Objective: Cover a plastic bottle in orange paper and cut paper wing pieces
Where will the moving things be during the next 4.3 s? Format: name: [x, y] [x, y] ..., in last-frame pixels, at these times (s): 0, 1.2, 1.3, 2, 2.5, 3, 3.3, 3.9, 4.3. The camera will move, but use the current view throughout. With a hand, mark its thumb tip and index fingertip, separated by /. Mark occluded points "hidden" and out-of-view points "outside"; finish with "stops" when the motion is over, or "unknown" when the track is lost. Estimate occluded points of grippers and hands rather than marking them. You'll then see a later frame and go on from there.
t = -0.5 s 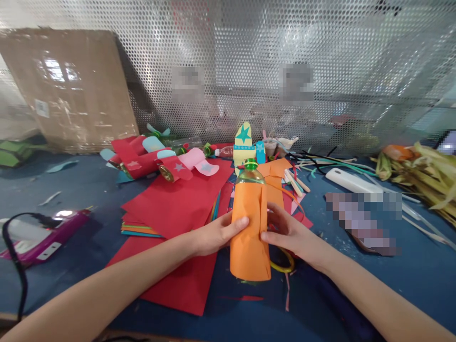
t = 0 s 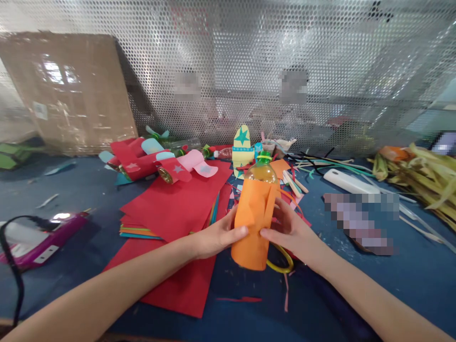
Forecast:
plastic bottle wrapped in orange paper: [255, 217] [270, 210] [271, 211] [269, 215] [273, 206] [275, 200] [274, 201] [236, 167] [243, 167]
dark blue glue gun: [322, 289] [322, 289] [322, 289] [322, 289] [322, 289] [322, 289] [322, 289] [317, 268] [325, 273]
left hand: [251, 230]/[258, 205] [262, 241]/[253, 193] [262, 242]/[254, 196] [255, 228]/[261, 210] [263, 242]/[257, 206] [260, 242]/[250, 195] [256, 231]/[254, 205] [228, 184]/[238, 193] [237, 194]/[229, 179]
right hand: [259, 230]/[261, 200] [283, 201]/[288, 182] [282, 203]/[285, 184] [283, 202]/[284, 187] [286, 198]/[281, 192] [292, 205]/[280, 190] [293, 198]/[274, 189] [304, 279]/[317, 258] [337, 296]/[335, 262]

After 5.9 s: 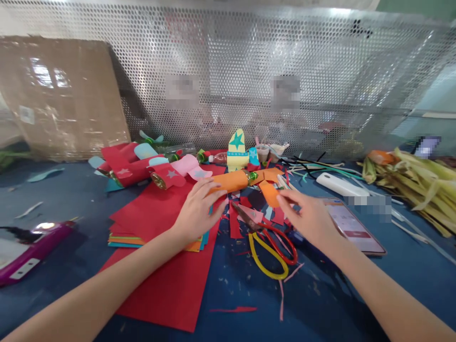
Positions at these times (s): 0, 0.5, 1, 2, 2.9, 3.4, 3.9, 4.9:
orange paper strip: [270, 194] [232, 237] [249, 236] [253, 235] [230, 249] [230, 256] [230, 256] [241, 271]
scissors with yellow and red handles: [264, 239] [264, 239] [264, 239] [264, 239] [266, 239] [322, 209] [322, 211] [308, 215]
left hand: [223, 200]/[226, 195] [235, 218]/[230, 198] [247, 233]/[250, 219] [246, 220]/[248, 222] [228, 207]/[224, 197] [235, 211]/[230, 201] [236, 212]/[230, 201] [242, 223]/[237, 207]
right hand: [280, 198]/[272, 200] [244, 281]/[232, 277] [256, 226]/[255, 229] [264, 216]/[271, 218] [273, 242]/[283, 249] [314, 203]/[325, 215] [319, 214]/[328, 215] [304, 214]/[309, 211]

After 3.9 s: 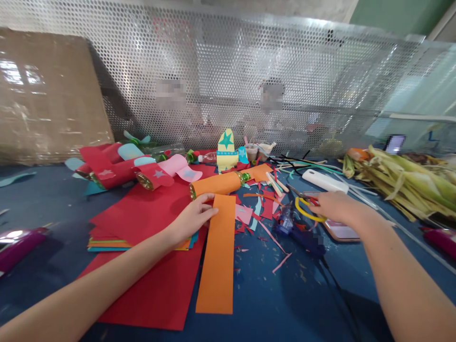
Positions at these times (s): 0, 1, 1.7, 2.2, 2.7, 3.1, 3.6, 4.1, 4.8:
orange paper strip: [218, 252] [229, 266] [241, 275] [242, 277] [241, 280] [241, 280] [242, 277] [246, 285] [247, 291]
scissors with yellow and red handles: [306, 204] [293, 207] stops
white marker pen: hidden hidden hidden [282, 178] [249, 211] [263, 237] [275, 221] [277, 214] [263, 222]
left hand: [224, 208]/[219, 199] [231, 220]/[226, 205] [231, 235]/[236, 232] [230, 231]/[235, 230] [236, 227]/[237, 211] [244, 247]/[246, 256] [249, 258]/[240, 235] [227, 227]/[232, 217] [227, 291]/[240, 251]
right hand: [304, 208]/[312, 208] [291, 209]/[295, 206] [271, 188]/[274, 185] [279, 176]/[281, 178] [262, 201]/[261, 203] [241, 235]/[252, 238] [255, 216]/[267, 226] [268, 200]/[269, 210] [250, 216]/[252, 217]

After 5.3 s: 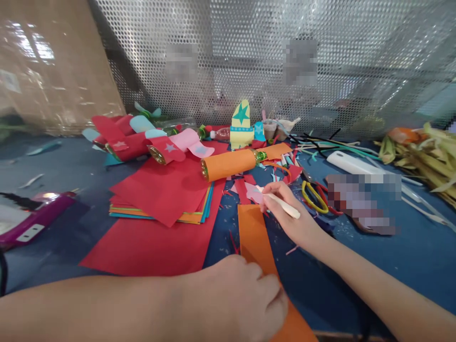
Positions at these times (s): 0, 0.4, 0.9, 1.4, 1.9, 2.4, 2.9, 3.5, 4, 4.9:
orange paper strip: [261, 258] [281, 266] [277, 274] stops
white marker pen: [281, 203] [277, 209] [287, 203] [280, 221] [278, 224] [277, 226] [277, 228] [279, 226] [283, 222] [290, 218]
left hand: [270, 316]/[283, 300] outside/[290, 309] [273, 310]/[282, 295] [268, 296]/[277, 270] [261, 292]/[275, 273] [261, 294]/[277, 274] [260, 291]/[276, 274] [261, 288]/[275, 273] [261, 287]/[274, 272] [257, 283]/[274, 274]
right hand: [264, 197]/[265, 198] [259, 197]/[265, 209] [268, 198]/[270, 207] [254, 220]/[268, 224] [253, 227]/[267, 232] [251, 230]/[265, 235] [250, 229]/[265, 234] [253, 222]/[268, 229] [258, 217]/[270, 225] [267, 218]/[279, 224]

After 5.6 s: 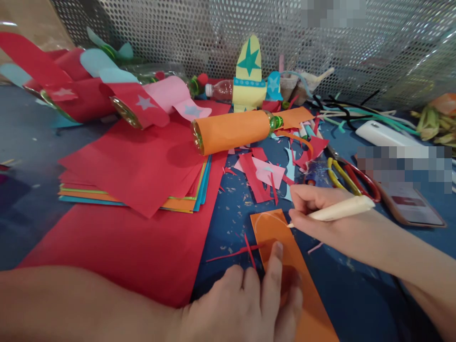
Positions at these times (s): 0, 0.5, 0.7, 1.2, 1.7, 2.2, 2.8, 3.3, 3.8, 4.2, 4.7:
orange paper strip: [292, 273] [290, 273] [291, 272] [293, 273] [293, 274] [293, 273] [293, 272] [294, 273] [294, 273] [294, 273] [316, 318]
white marker pen: [331, 212] [341, 204] [315, 216] [307, 227] [307, 230] [370, 197] [329, 201] [327, 201] [321, 203] [320, 204] [351, 181]
left hand: [270, 294]/[289, 281] [267, 295]/[287, 280] [271, 298]/[290, 279] [276, 300]/[291, 279] [275, 300]/[292, 277] [271, 299]/[290, 280] [268, 298]/[292, 280] [269, 300]/[292, 280] [270, 299]/[292, 280] [270, 300]/[293, 280] [291, 312]/[309, 287]
right hand: [294, 215]/[314, 221] [287, 198]/[308, 211] [273, 213]/[292, 223] [266, 224]/[288, 232] [266, 230]/[290, 237] [310, 173]/[324, 194] [287, 188]/[311, 210] [290, 195]/[312, 213] [288, 198]/[314, 212] [288, 199]/[315, 215] [318, 156]/[315, 177]

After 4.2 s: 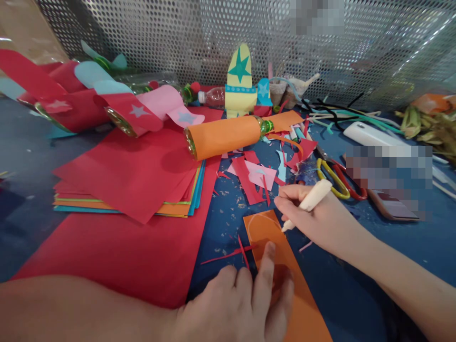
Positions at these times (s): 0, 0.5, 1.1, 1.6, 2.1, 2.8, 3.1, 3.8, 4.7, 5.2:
orange paper strip: [286, 272] [304, 313] [288, 187] [253, 220] [277, 240] [282, 267] stops
white marker pen: [307, 204] [332, 181] [347, 171] [357, 171] [347, 189] [332, 212] [296, 212] [289, 215] [287, 220] [289, 216]
left hand: [263, 299]/[285, 279] [280, 309]/[298, 284] [228, 184]/[243, 178] [251, 187]/[253, 183] [270, 235]/[270, 225] [263, 263]/[261, 245] [259, 268]/[264, 249] [258, 269]/[262, 250] [258, 269]/[268, 248] [259, 268]/[268, 249]
right hand: [277, 201]/[302, 215] [301, 159]/[301, 178] [306, 161]/[310, 162] [304, 177]/[312, 159] unknown

